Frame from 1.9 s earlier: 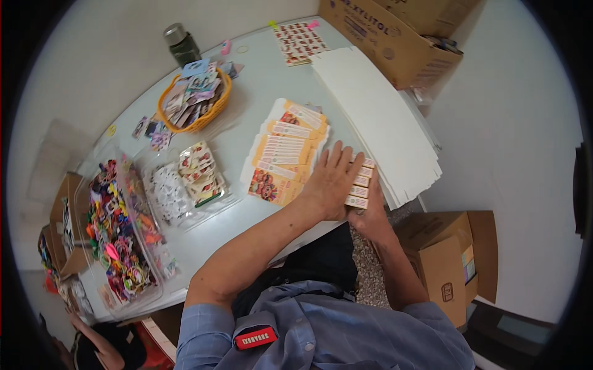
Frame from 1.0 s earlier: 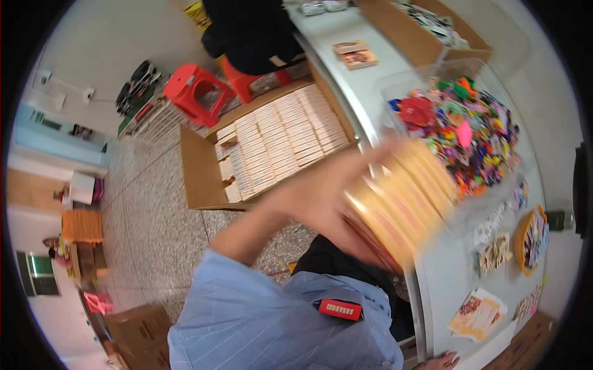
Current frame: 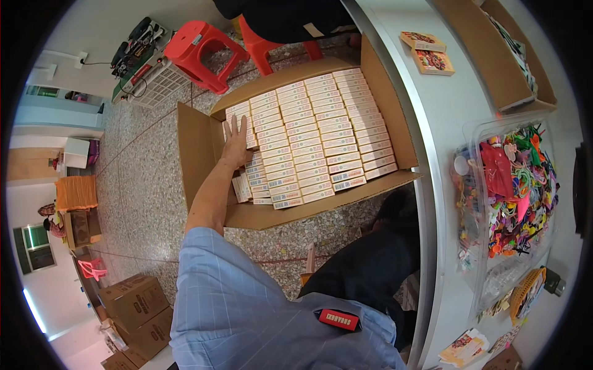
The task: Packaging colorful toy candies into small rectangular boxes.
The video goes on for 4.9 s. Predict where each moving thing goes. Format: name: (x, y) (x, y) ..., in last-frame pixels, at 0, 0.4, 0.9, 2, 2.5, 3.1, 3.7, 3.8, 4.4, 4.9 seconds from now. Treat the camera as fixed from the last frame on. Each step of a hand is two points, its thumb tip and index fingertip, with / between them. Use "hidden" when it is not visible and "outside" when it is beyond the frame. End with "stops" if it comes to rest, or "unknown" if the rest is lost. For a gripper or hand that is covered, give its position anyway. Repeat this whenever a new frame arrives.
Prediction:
small orange printed candy box: (457, 351) (457, 351) (457, 351) (457, 351) (457, 341) (458, 342) (448, 340) (449, 340) (456, 323) (453, 321)
left hand: (250, 153)/(242, 118) (255, 157)/(242, 116) (302, 176)/(296, 154) (452, 318)/(457, 311) (452, 322)/(456, 316) (450, 323)/(456, 315) (435, 348)/(456, 339) (444, 352)/(461, 337) (441, 342)/(459, 326) (447, 316)/(456, 309)
right hand: (437, 369)/(440, 367) (436, 367)/(441, 365) (432, 367)/(433, 364) (446, 352)/(457, 358) (445, 341)/(455, 347) (451, 344)/(457, 347) (437, 336)/(448, 324) (439, 334)/(445, 322) (433, 327)/(450, 322) (445, 326)/(452, 320)

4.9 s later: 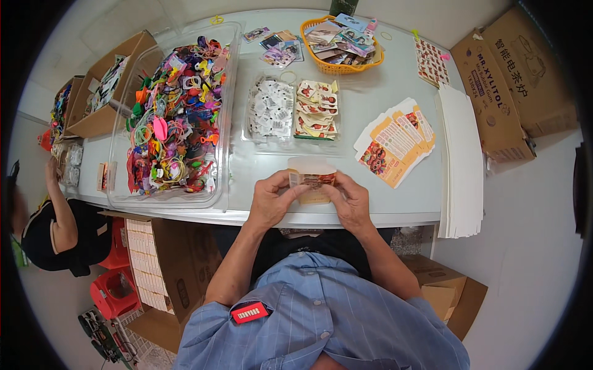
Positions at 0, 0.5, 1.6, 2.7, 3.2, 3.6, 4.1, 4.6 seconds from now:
small orange printed candy box: (312, 183) (317, 182) (318, 195) (319, 194) (297, 188) (304, 181) (313, 179) (308, 177)
left hand: (304, 191)/(303, 176) (302, 190)/(297, 166) (308, 205)/(311, 190) (297, 201)/(284, 168) (291, 200)/(280, 178) (296, 197)/(286, 181) (302, 198)/(297, 180) (298, 196)/(288, 178)
right hand: (323, 191)/(320, 179) (326, 187)/(332, 165) (327, 203)/(323, 195) (335, 206)/(333, 196) (325, 223)/(323, 214) (356, 59)/(356, 45) (326, 41)/(324, 32) (361, 45)/(358, 38)

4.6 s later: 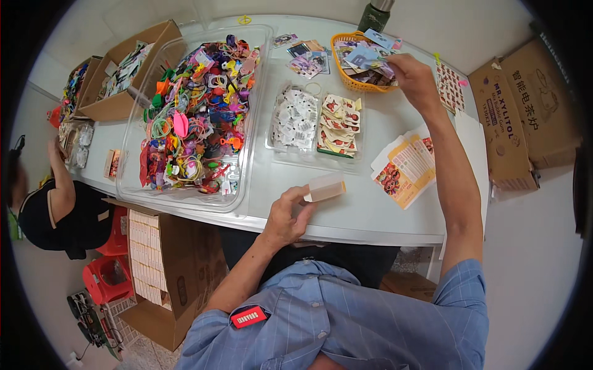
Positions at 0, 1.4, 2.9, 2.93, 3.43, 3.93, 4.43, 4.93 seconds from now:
small picture card packet: (385, 61) (327, 185) hidden hidden hidden hidden hidden hidden
left hand: (312, 207)/(306, 189) (314, 204)/(305, 182) (315, 200)/(304, 178) (315, 200)/(303, 178) (315, 200)/(304, 177) (315, 200)/(306, 176) stops
right hand: (389, 65)/(387, 58) (348, 180)/(334, 170) (333, 186)/(334, 180) (333, 186)/(334, 179) (343, 157)/(342, 151) (319, 122)/(317, 106) (318, 109)/(310, 102) (314, 108)/(317, 103)

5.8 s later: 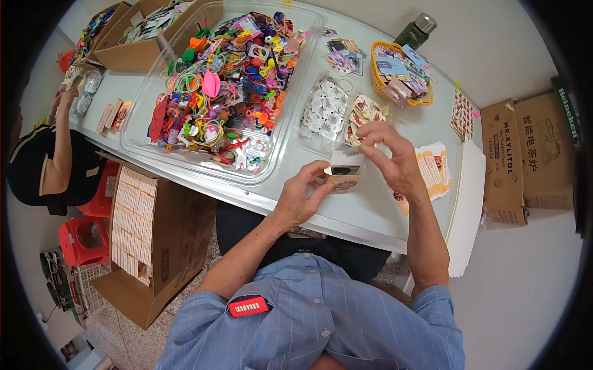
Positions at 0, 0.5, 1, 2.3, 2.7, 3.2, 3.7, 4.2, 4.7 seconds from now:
dark red toy packet: hidden hidden hidden (295, 69) (277, 89) (280, 90) (356, 142) (355, 167) (347, 175)
clear bag of colorful toy pieces: hidden hidden hidden (277, 63) (248, 66) (249, 122) (247, 130) stops
right hand: (366, 148)/(367, 146) (366, 153)/(363, 146) (261, 92)/(268, 83) (306, 53)/(308, 50) (273, 58)/(281, 63) (277, 51)/(274, 64) (362, 126)/(362, 127) (352, 169)/(356, 159) (356, 177)/(360, 174)

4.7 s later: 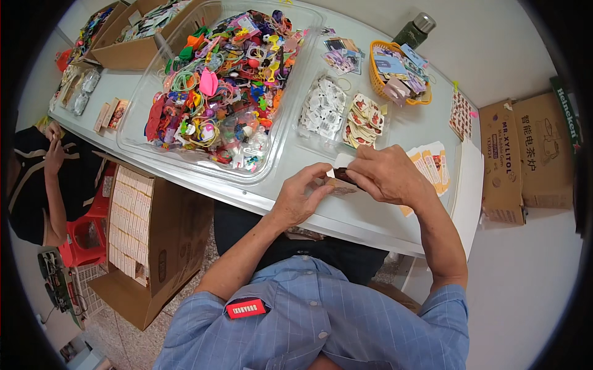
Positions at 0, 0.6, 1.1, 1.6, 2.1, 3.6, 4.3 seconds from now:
small orange printed candy box: (342, 182) (342, 179) (341, 178) (345, 178) (349, 180) (348, 181) (398, 214)
left hand: (329, 189)/(327, 167) (329, 192)/(328, 168) (328, 190)/(326, 166) (328, 190)/(327, 167) (332, 196)/(343, 178) (331, 188)/(339, 180) (363, 206)/(361, 190)
right hand: (353, 176)/(358, 173) (350, 183)/(346, 174) (352, 172)/(345, 161) (374, 163)/(374, 154) (356, 179)/(352, 170) (351, 191)/(351, 182) (370, 226)/(409, 201)

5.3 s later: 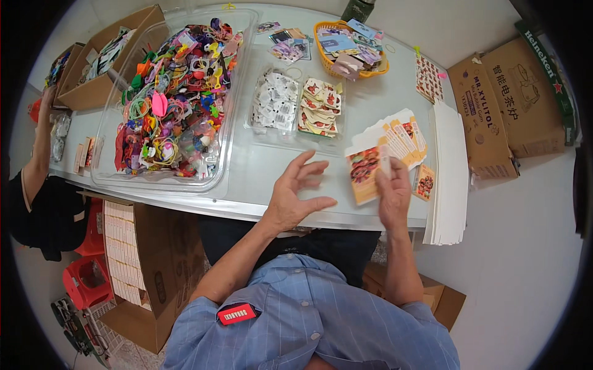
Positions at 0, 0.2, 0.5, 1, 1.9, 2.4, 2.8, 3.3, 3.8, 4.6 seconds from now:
small orange printed candy box: (368, 172) (317, 192) (301, 179) (305, 174) (312, 184) (311, 186) (313, 184) (313, 184) (298, 184) (300, 176)
pinkish card packet: (347, 67) (347, 67) (347, 67) (347, 67) (347, 67) (347, 67) (347, 67) (347, 67) (347, 67) (309, 161)
left hand: (331, 200)/(315, 155) (332, 224)/(326, 151) (316, 200)/(313, 164) (295, 185)/(289, 165) (299, 194)/(305, 178) (301, 187)/(306, 175) (299, 191)/(307, 182) (290, 182)/(294, 171) (289, 195)/(276, 153) (290, 194)/(279, 170)
right hand: (373, 174)/(379, 160) (331, 193)/(329, 176) (312, 197)/(309, 185) (316, 186)/(323, 159) (324, 192)/(322, 179) (325, 182)/(322, 173) (323, 194)/(322, 179) (321, 202)/(325, 179) (330, 145)/(325, 120) (338, 153)/(331, 143)

